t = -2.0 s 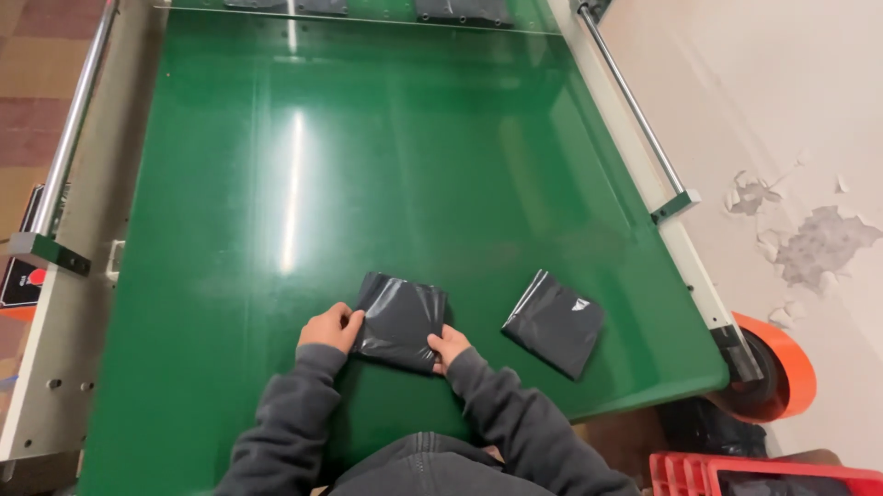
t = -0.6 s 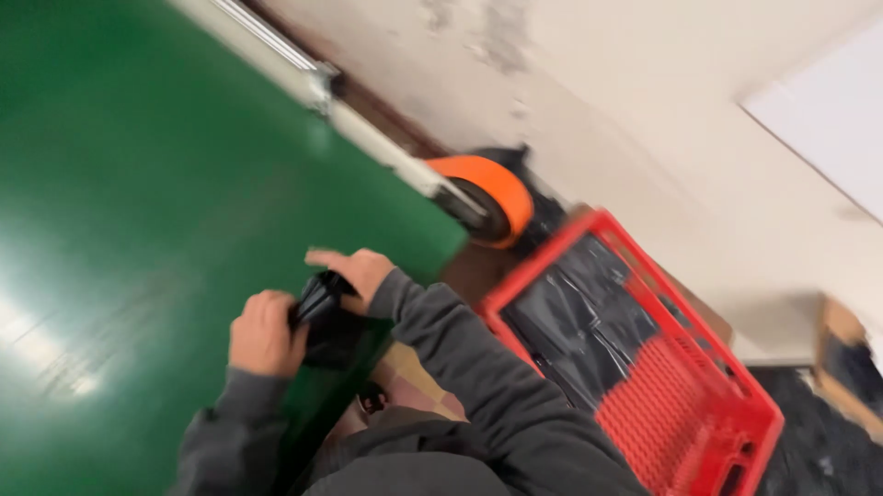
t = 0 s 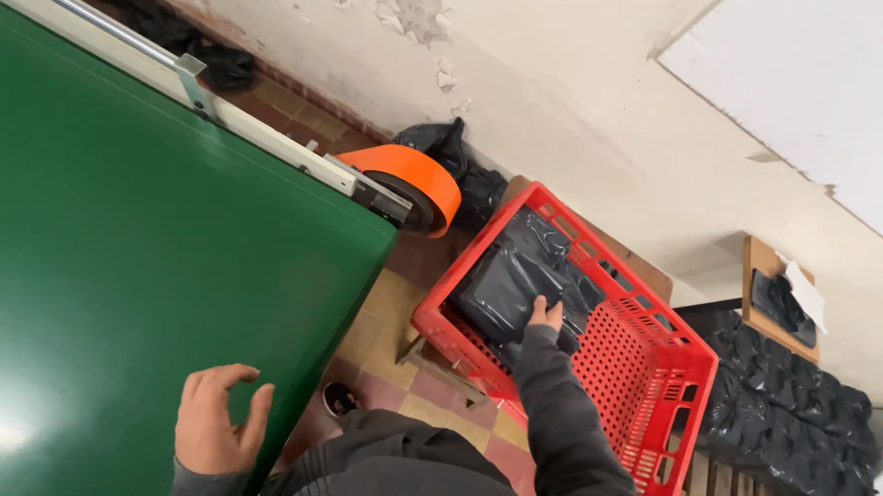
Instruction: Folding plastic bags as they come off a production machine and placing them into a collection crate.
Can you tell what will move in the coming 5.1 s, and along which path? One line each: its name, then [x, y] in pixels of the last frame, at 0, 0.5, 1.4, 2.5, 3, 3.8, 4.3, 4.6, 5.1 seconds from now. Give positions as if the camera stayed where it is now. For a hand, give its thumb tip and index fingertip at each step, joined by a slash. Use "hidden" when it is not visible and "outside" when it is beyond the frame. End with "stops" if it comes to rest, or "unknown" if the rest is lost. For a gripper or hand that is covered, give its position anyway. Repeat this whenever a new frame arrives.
black plastic bag: [508, 292] [492, 285] [483, 293] [483, 293] [483, 293] hidden hidden hidden hidden
black plastic bag: hidden outside [14, 304] [43, 295] [16, 300] [93, 340] [49, 357] [70, 385] [85, 380]
left hand: [267, 385]/[247, 372] [255, 389]/[240, 375] [243, 449]/[191, 422] [228, 416]/[162, 414] [186, 436]/[154, 434] outside outside/[20, 344] outside [155, 461]/[145, 455]
right hand: [542, 293]/[556, 289] [480, 290]/[506, 256] [264, 277]/[286, 237] [262, 260]/[276, 226] [244, 256]/[238, 219] [67, 206]/[67, 178] [36, 256]/[14, 246] [202, 302]/[178, 305] [184, 397]/[124, 392]

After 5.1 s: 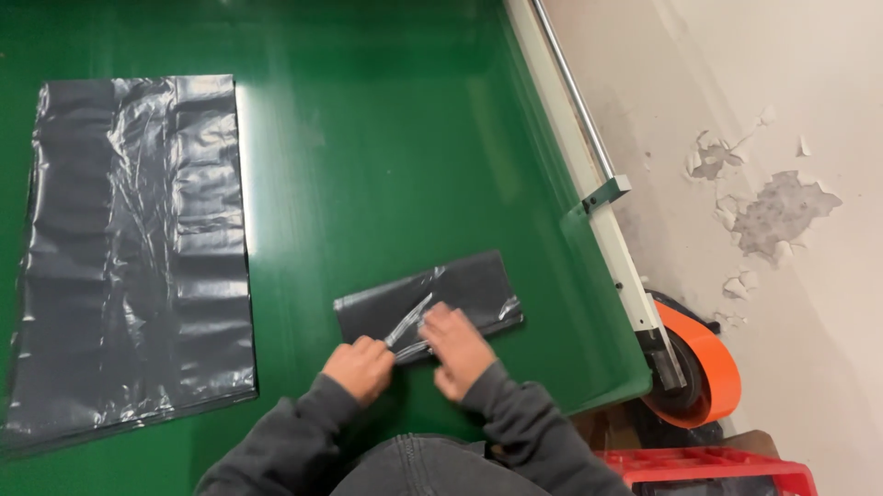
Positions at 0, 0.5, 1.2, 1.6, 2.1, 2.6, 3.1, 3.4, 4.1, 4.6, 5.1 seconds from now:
black plastic bag: [428, 304] [477, 311] [478, 303] [478, 303] [478, 303] [478, 303] [478, 303] [478, 303] [478, 303] [478, 303] [500, 344]
black plastic bag: [135, 251] [135, 251] [133, 253] [117, 260] [208, 338] [259, 287] [225, 316] [208, 336] [277, 336] [302, 319] [484, 300]
left hand: [388, 377]/[386, 368] [450, 293]/[438, 288] [244, 420]/[200, 376] [216, 382]/[207, 373] [121, 441]/[122, 424] [136, 235]/[122, 234] [106, 282]/[194, 273] [88, 347]/[136, 320] [257, 340]/[275, 348] [267, 304]/[243, 297] [464, 269]/[445, 258]
right hand: [448, 362]/[431, 329] [495, 334]/[487, 319] [321, 359]/[308, 333] [232, 392]/[205, 351] [365, 357]/[359, 346] [288, 200]/[288, 180] [262, 254]/[250, 250] [310, 332]/[293, 331] [316, 390]/[291, 381] [344, 317]/[343, 319] [499, 292]/[537, 276]

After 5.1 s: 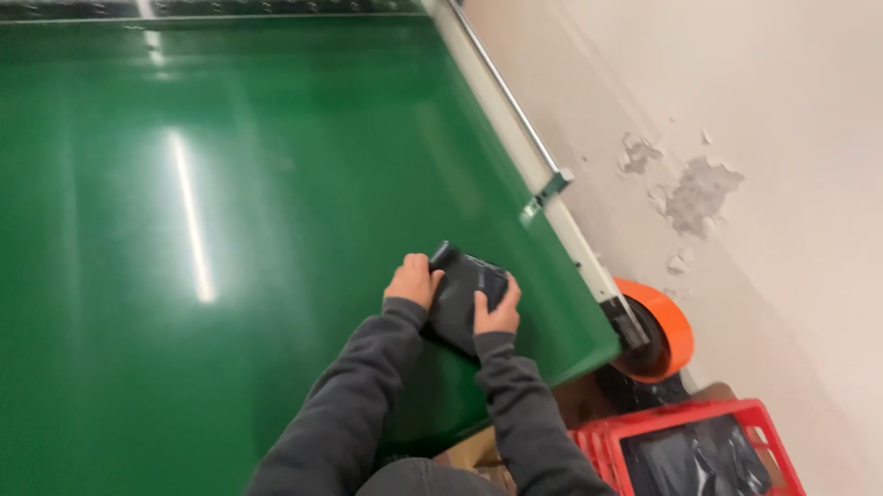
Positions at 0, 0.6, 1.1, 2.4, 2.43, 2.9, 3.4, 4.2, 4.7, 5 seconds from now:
black plastic bag: [484, 338] [520, 385] outside hidden hidden hidden hidden hidden hidden hidden
black plastic bag: [465, 296] [571, 363] [707, 490] [705, 476] [705, 476] hidden hidden hidden hidden hidden
black plastic bag: hidden hidden hidden [412, 246] [411, 248] [427, 297] [410, 294] [402, 312] [411, 324] [430, 335]
left hand: [441, 275]/[423, 267] [510, 368]/[515, 345] [462, 377]/[459, 357] [432, 403]/[414, 356] [435, 401]/[414, 353] [404, 430]/[405, 413] [347, 237]/[335, 233] [288, 292]/[346, 291] [351, 383]/[352, 375] [419, 404]/[415, 400]
right hand: [477, 292]/[509, 274] [549, 374]/[554, 333] outside [490, 318]/[511, 306] [490, 314]/[511, 301] [548, 354]/[542, 316] [483, 217]/[470, 238] [464, 320]/[452, 311] [434, 378]/[426, 345] [431, 398]/[414, 380]

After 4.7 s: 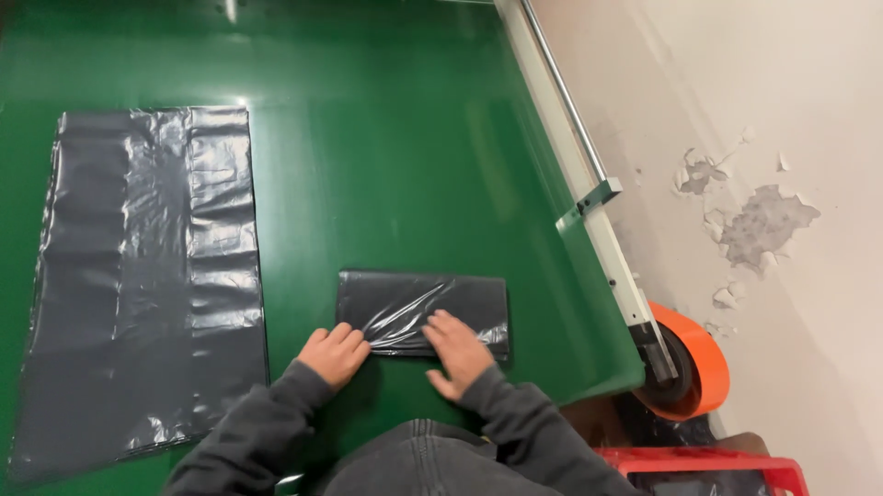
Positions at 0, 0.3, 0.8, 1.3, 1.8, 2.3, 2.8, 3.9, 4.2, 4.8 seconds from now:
black plastic bag: [422, 314] [441, 328] [461, 335] [456, 328] stops
black plastic bag: [149, 282] [149, 282] [149, 282] [168, 283] [163, 277] [252, 324] [289, 297] [250, 333] [302, 348] [323, 329]
left hand: [358, 364]/[359, 356] [421, 395]/[418, 390] [438, 315]/[424, 307] [299, 408]/[248, 364] [240, 410]/[229, 402] outside/[141, 473] [161, 239]/[144, 237] [163, 412]/[146, 382] [255, 386]/[261, 390] [272, 326]/[246, 321]
right hand: [439, 371]/[435, 337] [434, 391]/[419, 370] [485, 359]/[480, 338] [376, 377]/[365, 345] [252, 415]/[222, 370] [369, 405]/[362, 395] [307, 215]/[317, 194] [300, 360]/[280, 345] [291, 420]/[258, 408] [333, 355]/[326, 344]

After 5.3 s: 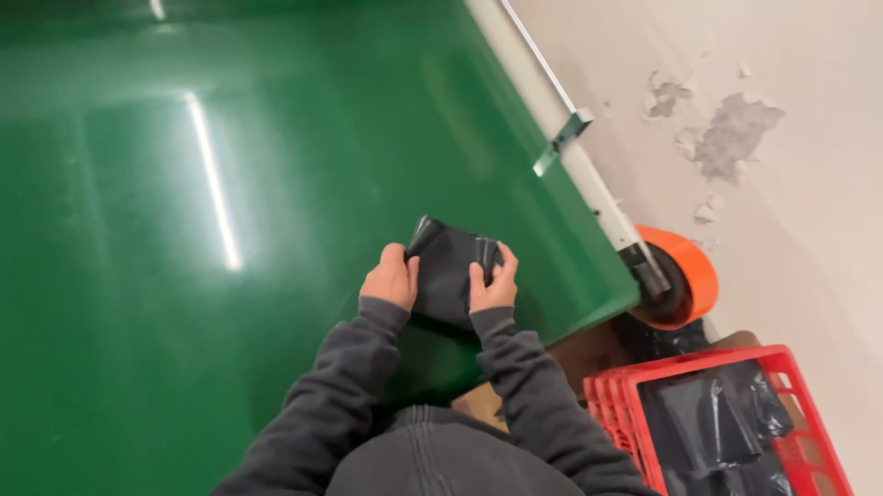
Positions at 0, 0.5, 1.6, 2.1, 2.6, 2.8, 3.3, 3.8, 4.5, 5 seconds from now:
black plastic bag: [450, 273] [450, 276] outside hidden hidden hidden hidden hidden hidden hidden
black plastic bag: hidden hidden hidden [400, 61] [412, 184] [415, 188] [432, 201] [423, 262] [404, 236] [415, 277]
left hand: [414, 258]/[400, 255] [432, 263]/[412, 245] [506, 345]/[508, 341] [457, 345]/[456, 333] [439, 350]/[425, 303] [442, 354]/[423, 305] [410, 336]/[408, 328] [349, 221]/[343, 218] [390, 234]/[393, 229] [314, 275]/[336, 265]
right hand: [473, 264]/[498, 243] [467, 274]/[496, 239] outside [743, 374]/[749, 369] [501, 248]/[529, 228] [502, 260]/[536, 242] [533, 256]/[537, 235] [496, 220]/[485, 217] [439, 181]/[439, 170] [496, 287]/[484, 280]

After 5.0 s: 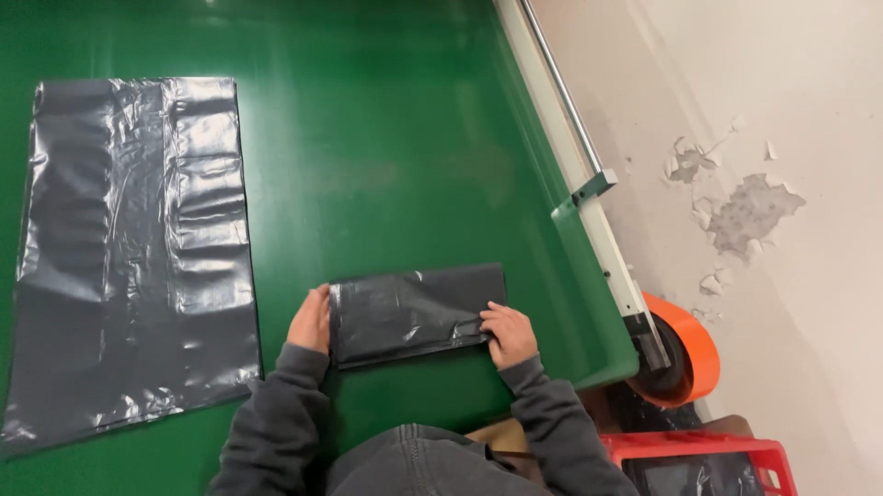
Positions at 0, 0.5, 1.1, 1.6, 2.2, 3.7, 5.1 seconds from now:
black plastic bag: [417, 314] [421, 321] [441, 309] stops
black plastic bag: [135, 255] [135, 255] [135, 255] [135, 255] [144, 251] [249, 302] [305, 335]
left hand: [314, 292]/[338, 284] [383, 388]/[380, 383] [413, 292]/[403, 298] [342, 350]/[312, 318] [233, 382]/[221, 368] [150, 274]/[203, 276] [257, 332]/[228, 325]
right hand: [495, 335]/[485, 326] [409, 388]/[392, 355] [466, 319]/[457, 311] [473, 314]/[476, 306] [256, 376]/[228, 334] [267, 240]/[263, 230] [322, 352]/[316, 342]

